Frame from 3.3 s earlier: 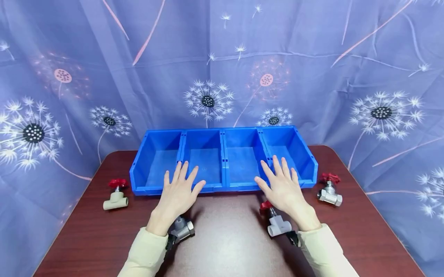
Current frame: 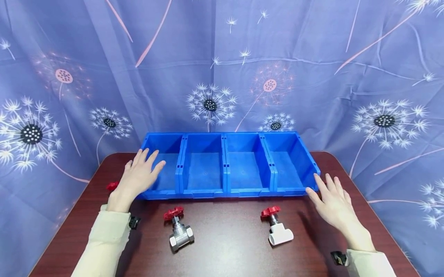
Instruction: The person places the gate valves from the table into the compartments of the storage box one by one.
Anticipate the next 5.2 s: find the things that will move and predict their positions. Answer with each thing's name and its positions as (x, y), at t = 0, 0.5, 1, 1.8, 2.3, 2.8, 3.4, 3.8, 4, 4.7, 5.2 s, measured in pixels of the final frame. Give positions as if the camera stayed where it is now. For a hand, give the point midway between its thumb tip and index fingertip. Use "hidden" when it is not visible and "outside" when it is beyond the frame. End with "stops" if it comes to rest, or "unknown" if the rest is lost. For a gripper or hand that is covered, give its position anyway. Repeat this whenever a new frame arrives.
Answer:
left hand: (163, 156) (155, 152) (150, 149) (143, 151) (143, 154) stops
right hand: (314, 181) (318, 185) (323, 188) (335, 187) (339, 189) (339, 191) (336, 193) stops

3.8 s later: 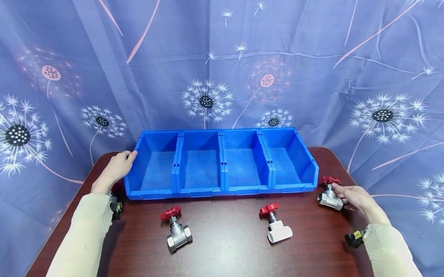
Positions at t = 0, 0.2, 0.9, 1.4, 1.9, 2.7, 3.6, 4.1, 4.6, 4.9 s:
silver metal gate valve with red handwheel: (330, 194) (330, 194) (331, 193) (331, 193) (334, 194) (336, 188) (328, 174) (321, 167) (317, 164) (314, 163)
right hand: (335, 188) (334, 188) (331, 189) (333, 188) (336, 188) (338, 185) (329, 169) (321, 162) (317, 159) (314, 158)

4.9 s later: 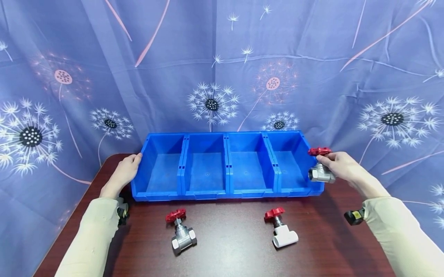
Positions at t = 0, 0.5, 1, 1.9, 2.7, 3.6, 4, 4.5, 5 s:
silver metal gate valve with red handwheel: (321, 167) (312, 166) (303, 165) (290, 164) (287, 166) stops
right hand: (320, 161) (313, 160) (304, 160) (292, 159) (288, 162) stops

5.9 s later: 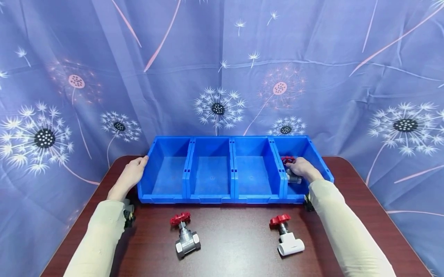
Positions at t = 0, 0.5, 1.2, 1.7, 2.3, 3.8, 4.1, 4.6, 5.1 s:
right hand: (292, 167) (292, 167) (293, 167) (295, 164) (297, 163) (292, 197) (297, 205) (298, 216) (292, 223)

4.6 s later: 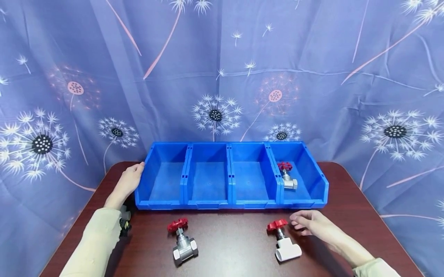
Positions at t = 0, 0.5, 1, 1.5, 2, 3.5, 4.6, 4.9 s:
white plastic gate valve with red handwheel: (284, 241) (284, 241) (284, 241) (283, 242) (283, 243) (284, 233) (279, 218) (276, 213)
right hand: (295, 220) (289, 227) (284, 234) (283, 237) (282, 238) (284, 229) (277, 213) (274, 209)

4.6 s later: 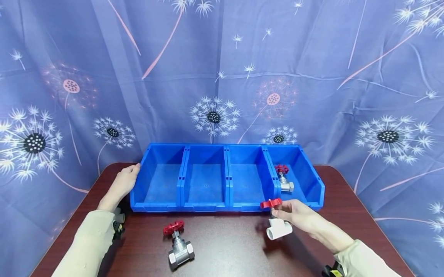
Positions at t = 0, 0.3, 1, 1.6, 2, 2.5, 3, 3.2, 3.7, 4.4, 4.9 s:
white plastic gate valve with red handwheel: (276, 220) (273, 216) (264, 202) (258, 191) (256, 184) (250, 182) (247, 181) stops
right hand: (274, 215) (271, 211) (263, 196) (258, 184) (255, 178) (250, 177) stops

